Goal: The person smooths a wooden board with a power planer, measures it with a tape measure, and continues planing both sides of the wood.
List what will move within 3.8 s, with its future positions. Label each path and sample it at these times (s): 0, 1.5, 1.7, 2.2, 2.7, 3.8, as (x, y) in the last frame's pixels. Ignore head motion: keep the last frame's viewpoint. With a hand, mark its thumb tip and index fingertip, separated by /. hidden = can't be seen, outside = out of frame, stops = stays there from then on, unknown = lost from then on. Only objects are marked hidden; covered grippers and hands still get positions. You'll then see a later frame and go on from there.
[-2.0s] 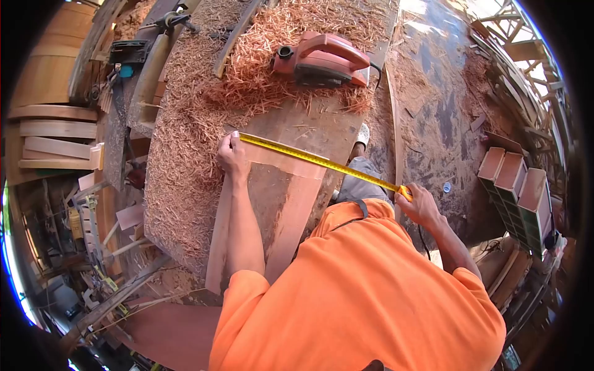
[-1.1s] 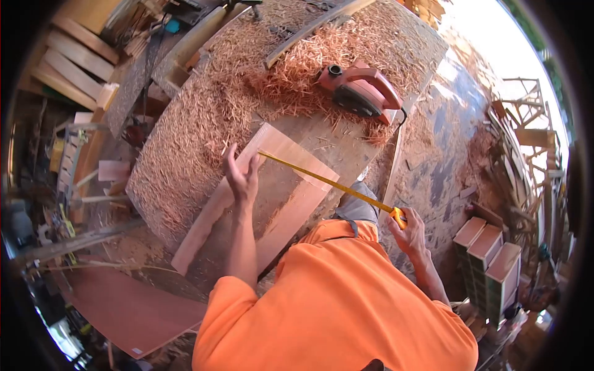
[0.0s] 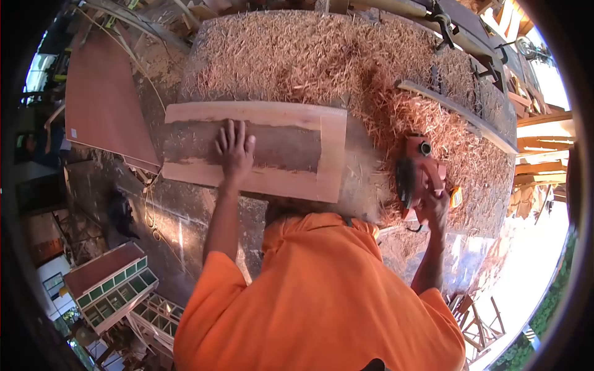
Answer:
red power planer: (420, 176) (316, 174) (319, 189) (312, 132) (318, 156) (317, 123)
left hand: (254, 139)/(244, 122) (213, 112)/(201, 100) stops
right hand: (423, 191)/(427, 185) (308, 192)/(312, 196) (309, 213)/(313, 214) (306, 152)/(303, 147) (309, 173)/(311, 174) (314, 141)/(313, 139)

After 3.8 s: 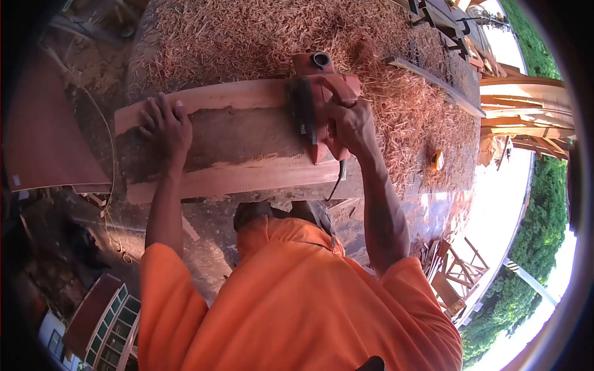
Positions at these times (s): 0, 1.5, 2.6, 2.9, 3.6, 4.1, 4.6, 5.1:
red power planer: (323, 107) (284, 105) (313, 181) (290, 141) (281, 162) (282, 162) (273, 98) (294, 175)
wide wooden board: (237, 139) (225, 138) stops
left hand: (180, 106)/(161, 94) (136, 123)/(115, 134) stops
right hand: (328, 129)/(328, 127) (297, 127)/(285, 119) (318, 202)/(320, 202) (295, 167)/(292, 161) (283, 190)/(284, 181) (290, 187)/(280, 176) (280, 116)/(272, 108) (300, 207)/(292, 193)

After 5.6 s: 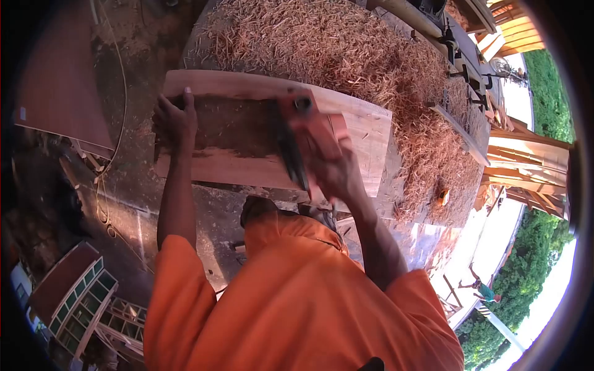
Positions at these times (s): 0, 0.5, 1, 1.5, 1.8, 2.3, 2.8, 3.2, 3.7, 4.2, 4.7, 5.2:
red power planer: (312, 139) (303, 100) (336, 191) (329, 140) (331, 178) (296, 142) (273, 93) (306, 186) (253, 98) (275, 152) (281, 174) (217, 98)
wide wooden board: (271, 132) (276, 139) (273, 134) (279, 137) (274, 132) (271, 133) (268, 133) (264, 129) (276, 134) (265, 129) (285, 128) (271, 134)
left hand: (189, 91)/(159, 95) (189, 91)/(160, 95) (189, 91)/(159, 94) (189, 90)/(159, 93) (190, 90)/(159, 93) (179, 94)/(160, 95) (177, 95)/(163, 98) (174, 98)/(163, 100) (169, 101)/(163, 100) (167, 105)/(164, 109) (159, 122)/(159, 123) (153, 124)/(158, 131)
right hand: (312, 162)/(309, 158) (300, 118)/(295, 109) (333, 213)/(336, 201) (327, 156)/(322, 146) (330, 207)/(326, 193) (294, 161)/(294, 152) (274, 106)/(271, 102) (304, 209)/(309, 196) (246, 107)/(242, 98) (274, 178)/(272, 162) (263, 199)/(270, 186) (206, 104)/(203, 97)

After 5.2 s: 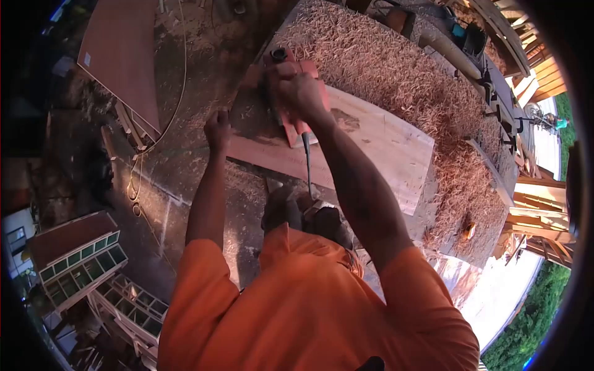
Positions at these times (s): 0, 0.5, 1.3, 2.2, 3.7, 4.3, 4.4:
red power planer: (295, 95) (284, 135) (243, 123) (238, 109) (253, 99) (300, 79) (313, 72)
wide wooden board: (329, 141) (325, 134) (325, 134) (325, 134) (325, 134) (326, 126) (329, 127)
left hand: (224, 107)/(226, 116) (201, 109)/(199, 102) (249, 97)/(253, 87) (247, 99)/(256, 87) (251, 49)/(255, 48) (272, 56)/(275, 57) (273, 56)/(276, 56)
right hand: (286, 97)/(283, 91) (278, 158)/(279, 148) (215, 131)/(228, 137) (210, 120)/(222, 117) (243, 104)/(247, 100) (299, 86)/(295, 88) (316, 77)/(309, 81)

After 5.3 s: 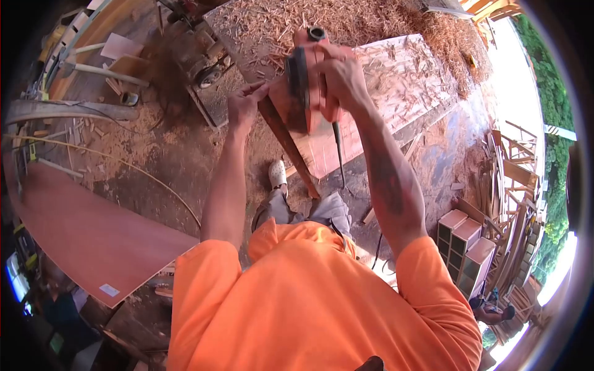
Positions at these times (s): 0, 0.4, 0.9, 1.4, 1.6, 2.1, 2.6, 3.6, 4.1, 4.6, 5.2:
red power planer: (315, 80) (329, 176) (278, 101) (323, 166) (323, 171) (284, 106) (311, 138) (297, 91) (319, 165) (280, 97) (340, 176)
left hand: (263, 86)/(263, 83) (217, 182)/(219, 184) (229, 193)/(232, 198) (228, 114)/(228, 110) (255, 91)/(255, 80) (261, 95)/(265, 83) (260, 95)/(265, 82) (264, 97)/(268, 81) (261, 102)/(265, 84) (265, 99)/(268, 83) (260, 87)/(268, 82)
right hand: (320, 85)/(320, 89) (330, 203)/(333, 199) (287, 114)/(287, 112) (321, 189)/(325, 190) (324, 196)/(330, 198) (287, 111)/(293, 112) (315, 152)/(317, 152) (305, 98)/(305, 100) (326, 184)/(331, 186) (286, 95)/(282, 95) (342, 196)/(346, 197)

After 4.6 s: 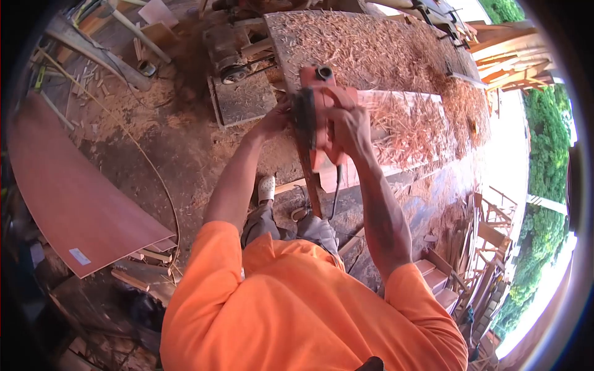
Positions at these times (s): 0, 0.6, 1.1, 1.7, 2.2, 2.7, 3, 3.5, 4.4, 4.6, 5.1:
red power planer: (324, 116) (351, 200) (343, 122) (364, 196) (366, 133) (368, 147) (378, 190) (381, 106) (393, 161) (397, 133) (391, 143)
wide wooden board: (376, 134) (380, 133) (380, 132) (382, 130) (380, 129) (386, 132) (385, 132) (382, 132) (392, 126) (384, 125) (389, 133)
left hand: (300, 113)/(306, 99) (298, 100)/(304, 99) (297, 104)/(302, 97) (313, 97)/(304, 94) (314, 98)/(303, 93) (310, 96)/(297, 91) stops
right hand: (331, 115)/(326, 115) (350, 219)/(351, 221) (347, 134)/(344, 129) (363, 210)/(365, 210) (368, 149)/(367, 146) (368, 156)/(368, 157) (375, 208)/(377, 209) (386, 101)/(382, 103) (391, 179)/(393, 177) (397, 145)/(395, 143) (393, 155)/(391, 153)

